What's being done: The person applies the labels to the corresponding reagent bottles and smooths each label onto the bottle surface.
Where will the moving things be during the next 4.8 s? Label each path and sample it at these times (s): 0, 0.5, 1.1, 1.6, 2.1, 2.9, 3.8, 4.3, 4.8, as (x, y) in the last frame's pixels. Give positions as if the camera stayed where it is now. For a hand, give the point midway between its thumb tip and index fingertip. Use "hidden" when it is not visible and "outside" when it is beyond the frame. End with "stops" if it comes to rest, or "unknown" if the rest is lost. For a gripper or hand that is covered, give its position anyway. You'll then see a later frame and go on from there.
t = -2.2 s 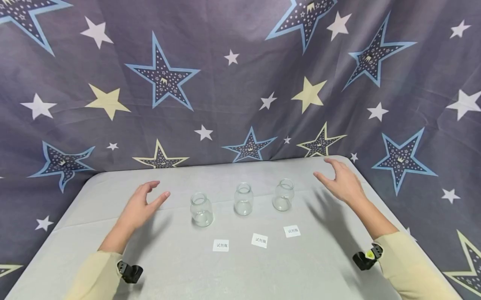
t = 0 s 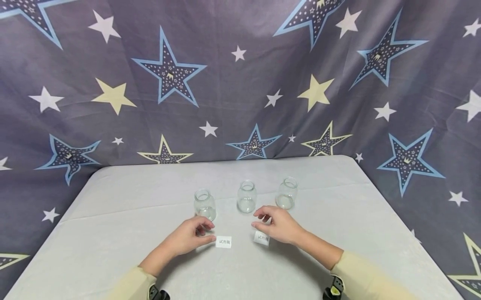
white printed label: (224, 242) (224, 242) (223, 241) (223, 241) (223, 241) (224, 237) (223, 230) stops
right hand: (249, 220) (233, 229) (224, 238) (223, 242) (224, 242) (226, 237) (220, 235) stops

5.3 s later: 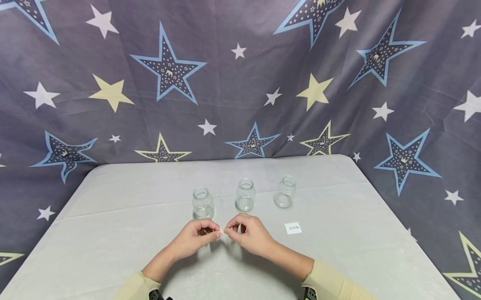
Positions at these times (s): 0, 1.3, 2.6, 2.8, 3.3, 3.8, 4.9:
white printed label: (223, 231) (235, 217) (237, 221) (235, 223) (229, 226) (226, 229) (226, 224)
blank label backing paper: hidden (223, 226) (217, 242) stops
left hand: (216, 232) (212, 234) (204, 246) (206, 242) (218, 232) (219, 229) (213, 227)
right hand: (222, 230) (239, 215) (240, 218) (237, 219) (231, 224) (224, 231) (223, 233)

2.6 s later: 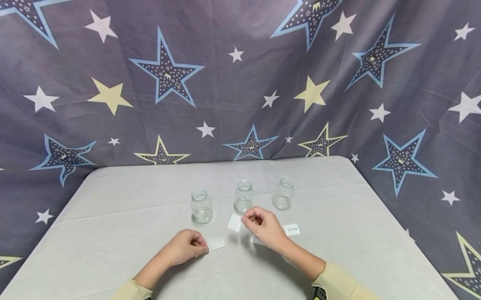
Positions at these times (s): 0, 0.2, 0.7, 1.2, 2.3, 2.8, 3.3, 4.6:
white printed label: (235, 223) (233, 224) (227, 228) (225, 230) (224, 226) (220, 226) (215, 224) (202, 218)
left hand: (202, 248) (204, 244) (216, 234) (217, 231) (212, 229) (208, 229) (204, 228) (192, 220)
right hand: (238, 220) (236, 220) (230, 225) (223, 233) (221, 235) (224, 225) (218, 222) (205, 215)

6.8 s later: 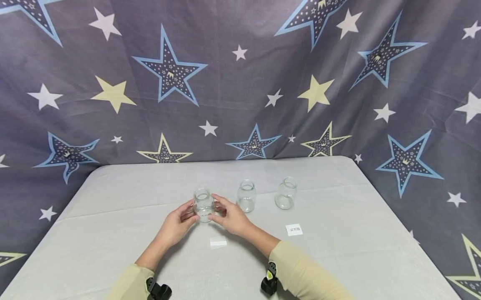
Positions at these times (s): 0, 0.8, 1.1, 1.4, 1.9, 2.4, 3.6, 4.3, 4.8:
white printed label: hidden hidden hidden (260, 239) (260, 239) (260, 239) (259, 238) (257, 232) (253, 230)
left hand: (192, 207) (191, 219) (201, 224) (214, 227) (232, 231) (245, 236) (247, 239) (246, 235) (248, 232)
right hand: (206, 204) (215, 208) (221, 212) (230, 216) (247, 223) (255, 231) (257, 234) (254, 231) (249, 233)

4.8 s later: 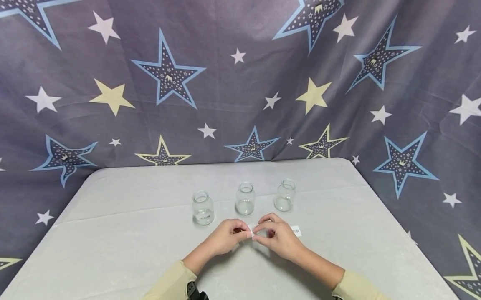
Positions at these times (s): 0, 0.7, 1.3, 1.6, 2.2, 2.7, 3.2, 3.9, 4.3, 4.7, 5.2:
white printed label: (252, 232) (251, 229) (252, 227) (254, 223) (261, 219) (269, 213) (266, 215) (262, 221) stops
blank label backing paper: hidden hidden hidden (249, 225) (251, 224) (254, 228) (253, 235) stops
left hand: (247, 234) (245, 230) (244, 228) (242, 227) (241, 228) (243, 231) (241, 238) (238, 234) (247, 225) (253, 222) (251, 222)
right hand: (248, 235) (246, 231) (251, 227) (256, 223) (265, 219) (273, 214) (271, 217) (266, 221) (263, 221) (259, 221) (255, 223)

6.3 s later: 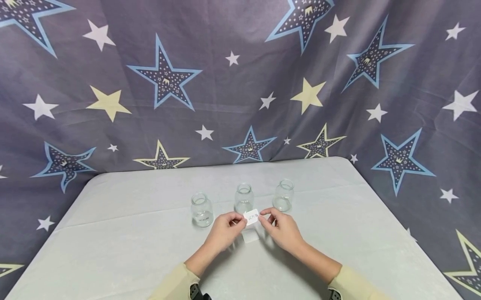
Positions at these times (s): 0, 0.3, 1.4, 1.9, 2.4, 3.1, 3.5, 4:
white printed label: (252, 217) (250, 216) (247, 209) stops
left hand: (241, 221) (238, 220) (236, 213) (235, 210) (234, 210) (233, 200) (234, 200) (233, 204)
right hand: (255, 217) (253, 218) (249, 211) (248, 209) (247, 208) (244, 198) (248, 196) (245, 200)

